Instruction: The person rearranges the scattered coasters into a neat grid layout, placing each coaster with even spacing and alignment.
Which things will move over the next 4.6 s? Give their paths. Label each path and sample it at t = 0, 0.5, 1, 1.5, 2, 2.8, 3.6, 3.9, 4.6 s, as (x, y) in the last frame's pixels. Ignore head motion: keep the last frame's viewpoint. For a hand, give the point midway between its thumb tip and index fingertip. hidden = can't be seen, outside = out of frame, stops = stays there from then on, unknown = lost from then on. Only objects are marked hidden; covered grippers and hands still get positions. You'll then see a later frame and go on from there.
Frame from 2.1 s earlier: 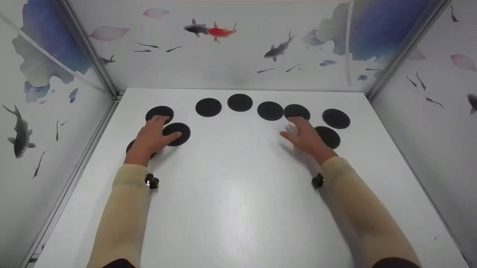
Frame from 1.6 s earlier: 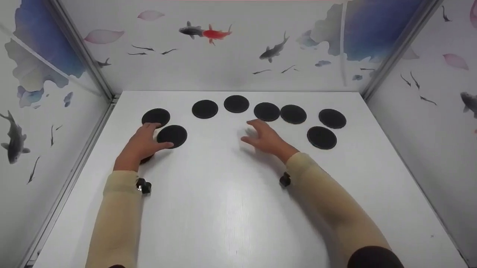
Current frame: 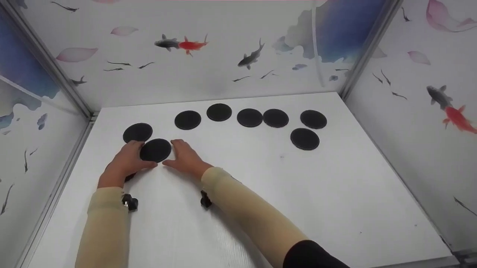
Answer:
black round coaster: (156, 150) (156, 150) (157, 150) (158, 151) (158, 148) (177, 144) (193, 140) (198, 138) (202, 141)
left hand: (155, 153) (156, 153) (158, 154) (158, 154) (158, 152) (177, 148) (193, 144) (197, 141) (201, 143)
right hand: (172, 151) (171, 152) (169, 153) (169, 153) (169, 151) (187, 147) (204, 142) (209, 140) (213, 143)

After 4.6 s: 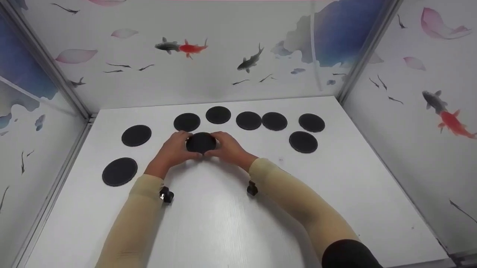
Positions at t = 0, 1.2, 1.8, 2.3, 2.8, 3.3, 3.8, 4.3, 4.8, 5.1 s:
left hand: (201, 146) (202, 152) (203, 151) (203, 152) (213, 145) (239, 141) (277, 141) (299, 138) (309, 139) (303, 145)
right hand: (212, 145) (212, 153) (212, 152) (212, 151) (223, 145) (255, 141) (289, 141) (310, 139) (315, 141) (314, 145)

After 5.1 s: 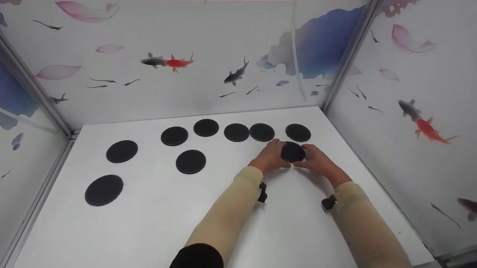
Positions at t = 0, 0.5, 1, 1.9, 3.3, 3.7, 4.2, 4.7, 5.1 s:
black round coaster: (292, 152) (292, 151) (291, 151) (288, 151) (256, 150) (246, 150) (236, 150) (228, 150) (223, 150)
left hand: (291, 155) (287, 154) (289, 154) (285, 157) (253, 154) (243, 153) (234, 153) (226, 153) (221, 153)
right hand: (301, 154) (299, 156) (299, 155) (295, 155) (264, 153) (255, 152) (245, 152) (238, 151) (233, 151)

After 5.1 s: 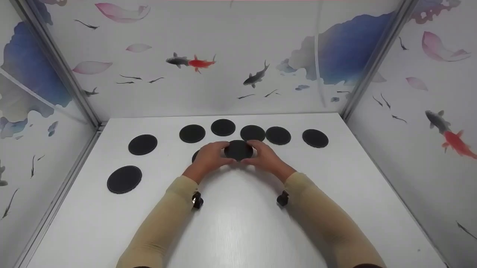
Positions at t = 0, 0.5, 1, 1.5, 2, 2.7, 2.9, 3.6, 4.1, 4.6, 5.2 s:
left hand: (236, 153) (233, 154) (233, 157) (233, 159) (233, 162) (233, 162) (233, 162) (232, 161) (223, 162) (214, 169) (211, 175)
right hand: (248, 152) (245, 152) (244, 155) (243, 159) (242, 162) (242, 162) (243, 162) (243, 160) (245, 157) (256, 156) (264, 155)

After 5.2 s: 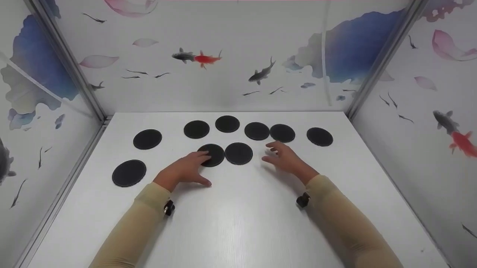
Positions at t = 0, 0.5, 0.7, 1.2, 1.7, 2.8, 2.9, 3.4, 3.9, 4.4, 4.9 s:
black round coaster: (320, 136) (320, 136) (320, 136) (320, 136) (319, 135) (319, 136) (319, 135) (316, 136) (307, 135) (291, 138) (281, 143)
right hand: (268, 152) (275, 152) (283, 148) (314, 135) (319, 133) (316, 135) (316, 135) (316, 137) (305, 137) (292, 140) (280, 145)

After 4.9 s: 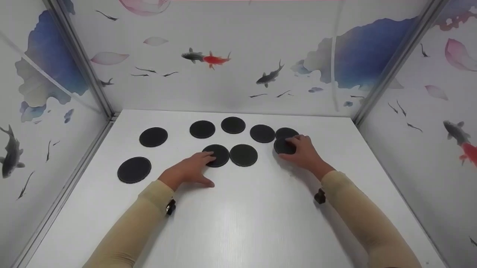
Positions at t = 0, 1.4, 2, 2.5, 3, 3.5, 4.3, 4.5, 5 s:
black round coaster: (286, 147) (272, 153) (272, 155) stops
right hand: (285, 149) (271, 154) (270, 157) (270, 158) (269, 159) (270, 159) (288, 137) stops

